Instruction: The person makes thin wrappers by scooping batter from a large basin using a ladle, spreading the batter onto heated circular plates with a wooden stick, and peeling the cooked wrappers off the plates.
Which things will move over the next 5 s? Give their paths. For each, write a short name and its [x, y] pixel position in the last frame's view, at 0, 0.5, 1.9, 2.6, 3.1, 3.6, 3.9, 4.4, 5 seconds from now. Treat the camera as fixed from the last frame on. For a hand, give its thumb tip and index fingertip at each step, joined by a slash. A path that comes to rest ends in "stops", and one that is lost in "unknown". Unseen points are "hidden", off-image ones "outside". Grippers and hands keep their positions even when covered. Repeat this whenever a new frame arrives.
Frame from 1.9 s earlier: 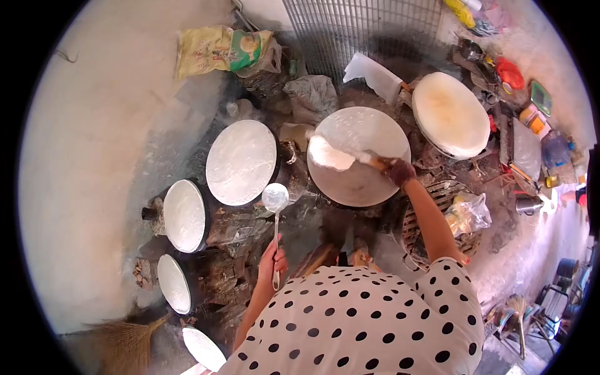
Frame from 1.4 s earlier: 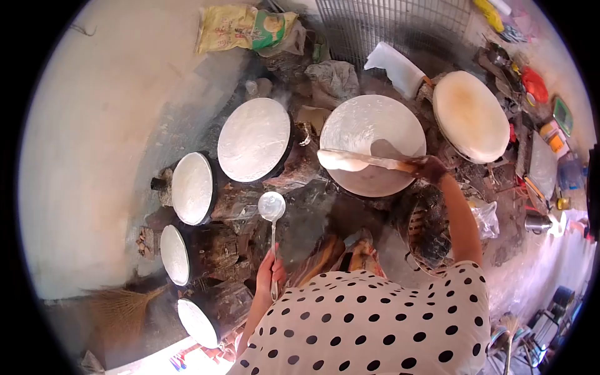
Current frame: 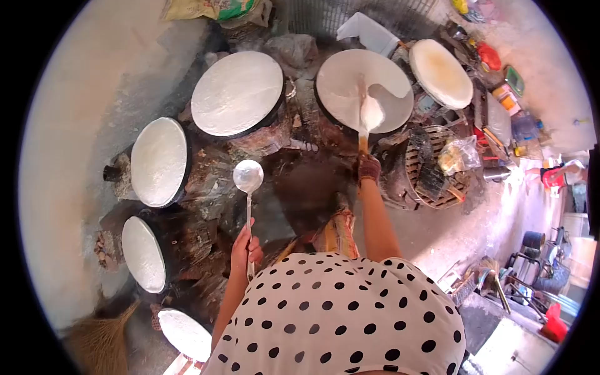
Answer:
long metal ladle: [248, 204] [270, 188] [346, 157] [357, 152] [371, 112] [360, 130] [334, 164] [247, 251] [168, 275]
flat wooden spreading stick: [363, 127] [373, 128] [420, 99] [396, 112] [373, 119] [398, 130] [393, 136] [372, 113] [170, 182]
left hand: [246, 232]/[252, 221] [265, 217]/[272, 206] [346, 185]/[348, 174] [354, 173]/[356, 166] [376, 121]/[377, 120] [356, 145]/[360, 139] [331, 184]/[336, 178] [254, 270]/[258, 258] [187, 293]/[184, 283]
right hand: [361, 154]/[359, 155] [374, 157]/[373, 159] [412, 133]/[412, 121] [397, 135]/[395, 124] [383, 150]/[383, 141] [401, 151]/[399, 139] [399, 163]/[399, 154] [372, 117]/[370, 119] [198, 192]/[208, 184]

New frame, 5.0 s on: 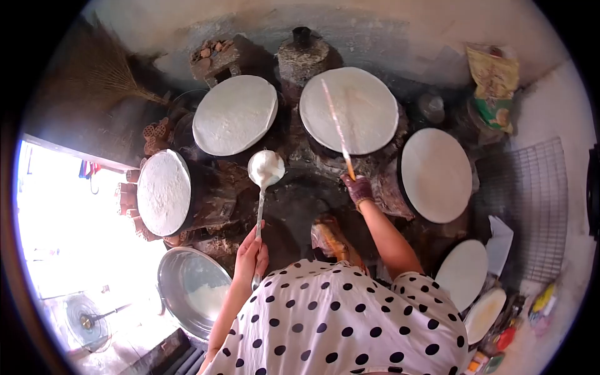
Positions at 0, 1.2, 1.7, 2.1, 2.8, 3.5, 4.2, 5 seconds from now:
long metal ladle: [262, 201] [267, 153] [234, 152] [339, 198] [445, 265] [407, 262] [379, 105] [318, 52]
flat wooden spreading stick: [339, 136] [380, 77] [415, 92] [506, 271] [485, 305] [479, 247] [410, 145] [381, 140]
thin round cooked wrapper: [349, 110] [346, 110] [356, 116] [443, 256] [490, 319] [485, 314] stops
left hand: [258, 238]/[263, 223] [262, 176]/[269, 167] [233, 190]/[237, 176] [322, 215]/[334, 210] [431, 277]/[436, 273] [395, 274]/[402, 265] [373, 111]/[374, 113] [309, 81]/[309, 66]
right hand: [343, 177]/[352, 182] [392, 104]/[400, 110] [403, 123]/[408, 131] [468, 291]/[468, 291] [479, 326]/[481, 322] [470, 275]/[465, 273] [419, 184]/[425, 170] [368, 158]/[376, 154]

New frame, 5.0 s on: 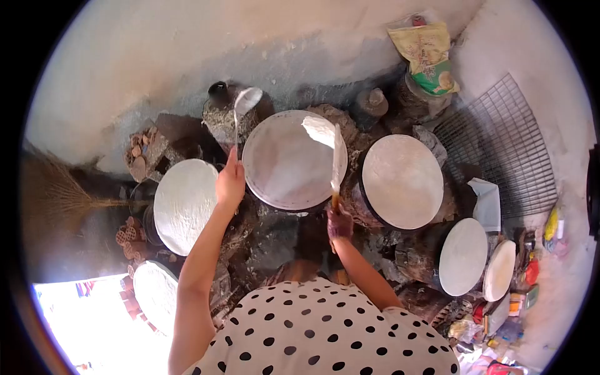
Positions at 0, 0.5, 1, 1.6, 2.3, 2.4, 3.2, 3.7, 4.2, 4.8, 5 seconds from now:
long metal ladle: [236, 127] [241, 189] [231, 212] [232, 235] [248, 254] [245, 255] [245, 254] [256, 277] [253, 289] [232, 314] [230, 316]
flat wooden spreading stick: [336, 178] [314, 153] [305, 149] [323, 142] [294, 158] [308, 137] [301, 136] [299, 170] [333, 177] [315, 198] [270, 215]
left hand: [240, 163]/[234, 146] [243, 215]/[246, 203] [233, 237]/[237, 226] [244, 263]/[243, 249] [259, 278]/[256, 265] [259, 281]/[256, 267] [257, 279]/[254, 266] [273, 300]/[267, 288] [270, 310]/[265, 299] [245, 334]/[241, 321] [241, 337]/[238, 325]
right hand: [330, 202]/[336, 193] [322, 183]/[324, 177] [322, 173]/[323, 168] [332, 169]/[334, 162] [324, 167]/[323, 160] [333, 159]/[333, 153] [330, 151]/[325, 141] [334, 162]/[325, 154] [368, 182]/[361, 182] [313, 229]/[313, 235] [283, 237]/[286, 243]

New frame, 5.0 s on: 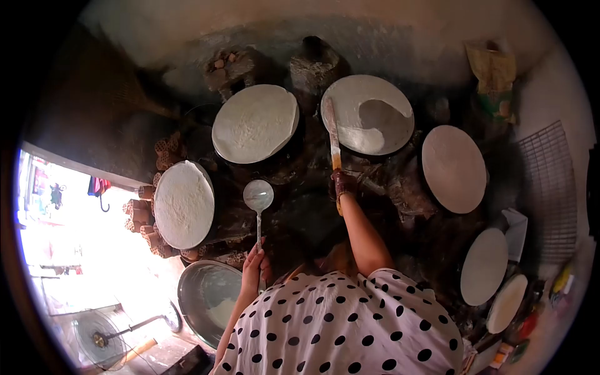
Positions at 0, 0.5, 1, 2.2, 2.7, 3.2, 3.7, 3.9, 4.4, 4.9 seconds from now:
long metal ladle: [259, 224] [273, 215] [313, 194] [323, 192] [320, 196] [325, 196] [345, 147] [352, 142] [341, 139] [282, 242]
flat wooden spreading stick: [335, 147] [359, 156] [382, 150] [385, 132] [384, 130] [388, 142] [403, 144] [366, 142] [384, 138] [374, 116]
left hand: [260, 252]/[262, 239] [272, 241]/[276, 229] [308, 223]/[312, 210] [320, 222]/[323, 210] [321, 225]/[323, 214] [328, 225]/[328, 213] [349, 163]/[349, 158] [359, 156]/[360, 157] [345, 161]/[348, 153] [282, 256]/[288, 247]
right hand: [339, 172]/[339, 180] [368, 181]/[368, 188] [392, 176]/[390, 184] [391, 154]/[388, 153] [396, 149]/[394, 144] [406, 159]/[403, 157] [404, 176]/[404, 175] [377, 175]/[375, 174] [392, 168]/[392, 163] [372, 138]/[376, 138]

